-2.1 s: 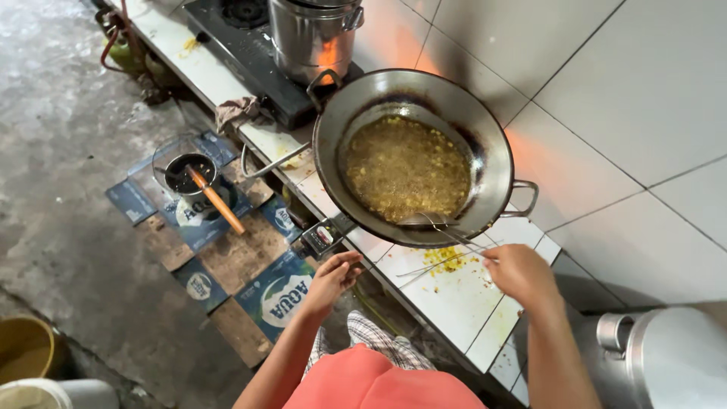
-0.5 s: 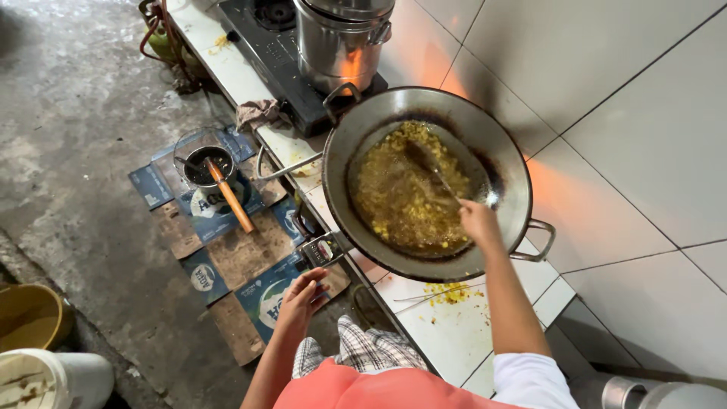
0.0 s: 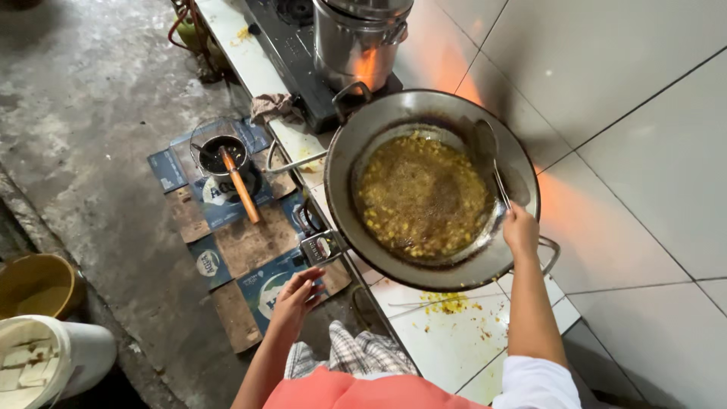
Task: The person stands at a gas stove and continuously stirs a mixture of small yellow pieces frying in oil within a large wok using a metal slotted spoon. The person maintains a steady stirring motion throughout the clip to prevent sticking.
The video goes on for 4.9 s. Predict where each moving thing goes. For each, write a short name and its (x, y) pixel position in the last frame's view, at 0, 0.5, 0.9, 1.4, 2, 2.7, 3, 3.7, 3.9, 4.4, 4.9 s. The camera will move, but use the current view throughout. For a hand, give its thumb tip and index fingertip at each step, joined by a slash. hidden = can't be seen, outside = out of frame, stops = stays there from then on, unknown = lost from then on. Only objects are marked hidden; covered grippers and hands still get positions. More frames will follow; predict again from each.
metal slotted spoon: (494, 165) (482, 181) (444, 189) (419, 219) (467, 242) (473, 258) (486, 262) (443, 232) (441, 217) (443, 184) (511, 177)
left hand: (308, 282)/(315, 271) (307, 298)/(314, 286) (311, 305)/(319, 295) (305, 313)/(305, 290) (338, 321)/(336, 293) (368, 323)/(367, 302) (375, 321)/(375, 302) (363, 323)/(366, 309) (360, 327)/(363, 312) (358, 333)/(362, 319) (360, 325)/(364, 312)
right hand: (508, 208)/(511, 200) (501, 232)/(500, 222) (464, 232)/(461, 223) (432, 273)/(436, 261) (514, 316)/(517, 301) (534, 290)/(528, 277) (559, 297)/(551, 284) (472, 286)/(467, 271) (463, 266)/(462, 253) (468, 221)/(465, 213) (526, 231)/(524, 223)

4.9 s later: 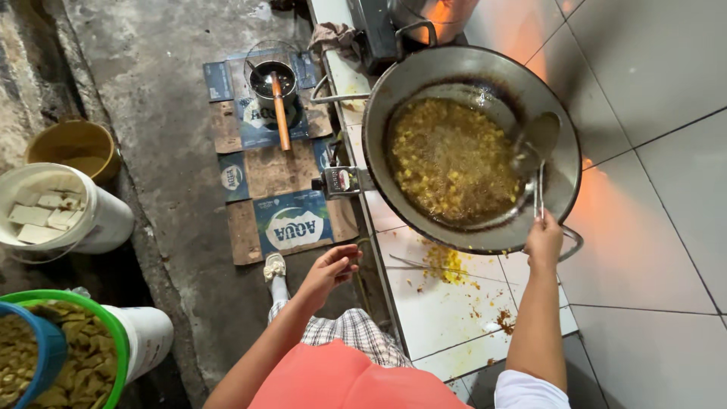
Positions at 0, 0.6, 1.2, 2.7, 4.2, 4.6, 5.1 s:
metal slotted spoon: (540, 161) (508, 177) (455, 164) (478, 172) (453, 189) (468, 195) (467, 226)
left hand: (347, 258)/(354, 248) (346, 260)/(354, 249) (348, 262)/(357, 252) (356, 255)/(365, 245) (357, 257)/(366, 247) (364, 254)/(375, 245) (362, 243)/(374, 237)
right hand: (538, 219)/(539, 211) (504, 220)/(501, 211) (463, 216)/(460, 206) (486, 224)/(488, 215) (477, 237)/(477, 224) (510, 247)/(502, 234) (512, 276)/(504, 266)

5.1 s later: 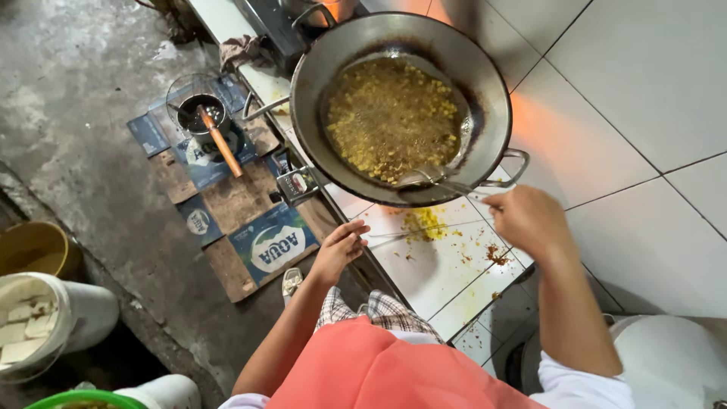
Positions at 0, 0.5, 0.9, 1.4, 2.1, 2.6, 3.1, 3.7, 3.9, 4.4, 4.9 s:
metal slotted spoon: (438, 182) (409, 176) (409, 153) (403, 135) (433, 96) (470, 95) (416, 115) (380, 136) (392, 158) (469, 177) (449, 186)
left hand: (352, 233)/(361, 224) (346, 224)/(355, 213) (335, 225)/(341, 215) (329, 230)/(334, 219) (321, 223)/(328, 212) (308, 225)/(314, 214) (305, 236)/(312, 226) (323, 242)/(329, 231) (333, 246)/(339, 233) (364, 248)/(372, 237) (364, 247)/(372, 236)
right hand: (494, 212)/(485, 205) (441, 229)/(439, 214) (431, 207)/(432, 194) (424, 182)/(426, 171) (460, 143)/(461, 136) (491, 138)/(491, 127) (443, 150)/(437, 144) (423, 175)/(419, 163) (447, 194)/(443, 183) (533, 215)/(527, 204) (490, 231)/(485, 221)

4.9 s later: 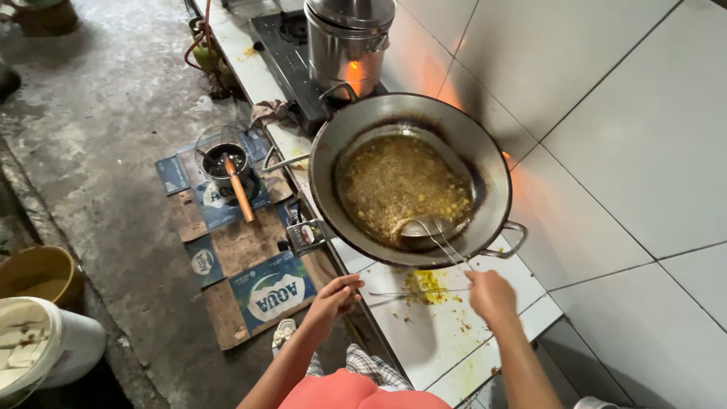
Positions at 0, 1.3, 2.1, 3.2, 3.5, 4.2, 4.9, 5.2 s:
metal slotted spoon: (435, 237) (410, 168) (448, 172) (418, 218) (426, 247) (400, 211) (399, 164) (440, 162)
left hand: (347, 287)/(357, 278) (315, 286)/(323, 276) (310, 290)/(317, 279) (326, 293)/(336, 282) (323, 291)/(331, 280) (298, 283)/(306, 273) (301, 282)/(308, 271) (300, 277)/(308, 266)
right hand: (471, 285)/(467, 275) (438, 211)/(440, 201) (462, 207)/(461, 200) (476, 261)/(472, 251) (492, 284)/(482, 275) (420, 257)/(419, 246) (419, 202)/(421, 196) (461, 206)/(462, 197)

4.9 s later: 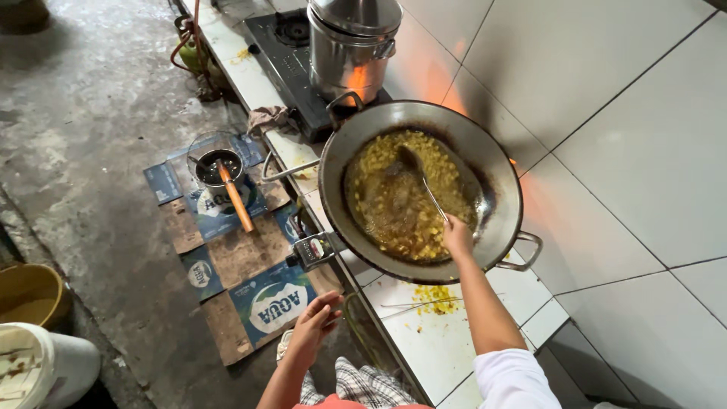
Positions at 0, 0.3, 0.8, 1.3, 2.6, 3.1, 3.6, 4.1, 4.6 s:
metal slotted spoon: (423, 180) (466, 178) (480, 192) (434, 187) (429, 215) (507, 203) (460, 223) (423, 226) (422, 232)
left hand: (328, 308)/(334, 295) (327, 302)/(334, 290) (322, 297)/(329, 284) (318, 298)/(325, 285) (336, 296)/(344, 283) (330, 293)/(338, 281) (329, 303)/(334, 289) (332, 308)/(337, 293) (341, 313)/(346, 299)
right hand: (444, 220)/(445, 212) (489, 224)/(488, 215) (490, 231)/(488, 228) (448, 226)/(445, 217) (464, 274)/(461, 262) (520, 267)/(520, 255) (471, 268)/(467, 257) (442, 263)/(436, 257) (458, 273)/(447, 270)

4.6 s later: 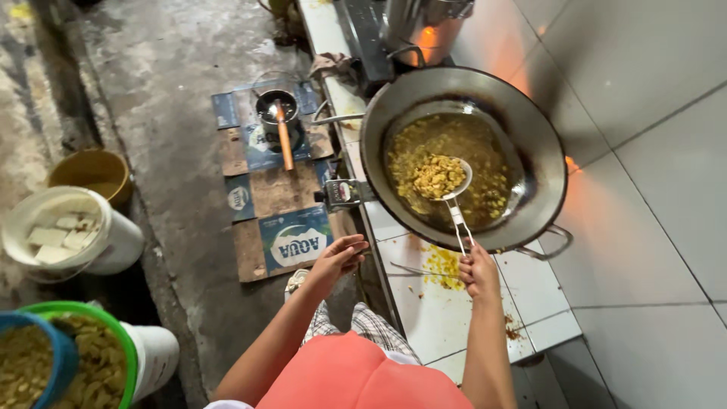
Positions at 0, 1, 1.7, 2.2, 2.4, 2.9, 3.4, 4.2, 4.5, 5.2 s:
metal slotted spoon: (450, 198) (480, 214) (458, 232) (447, 199) (449, 185) (470, 156) (527, 159) (487, 170) (466, 179) (446, 194)
left hand: (352, 248)/(360, 239) (361, 268)/(371, 259) (360, 275)/(369, 265) (344, 270)/(352, 260) (345, 270)/(353, 260) (353, 268)/(361, 258) (360, 261)/(368, 251) stops
right hand: (476, 245)/(466, 241) (542, 268)/(534, 256) (510, 284)/(500, 272) (463, 256)/(464, 243) (466, 233)/(465, 227) (483, 199)/(479, 191) (534, 203)/(536, 199) (494, 207)/(496, 195) (479, 226)/(481, 211) (464, 260)/(464, 244)

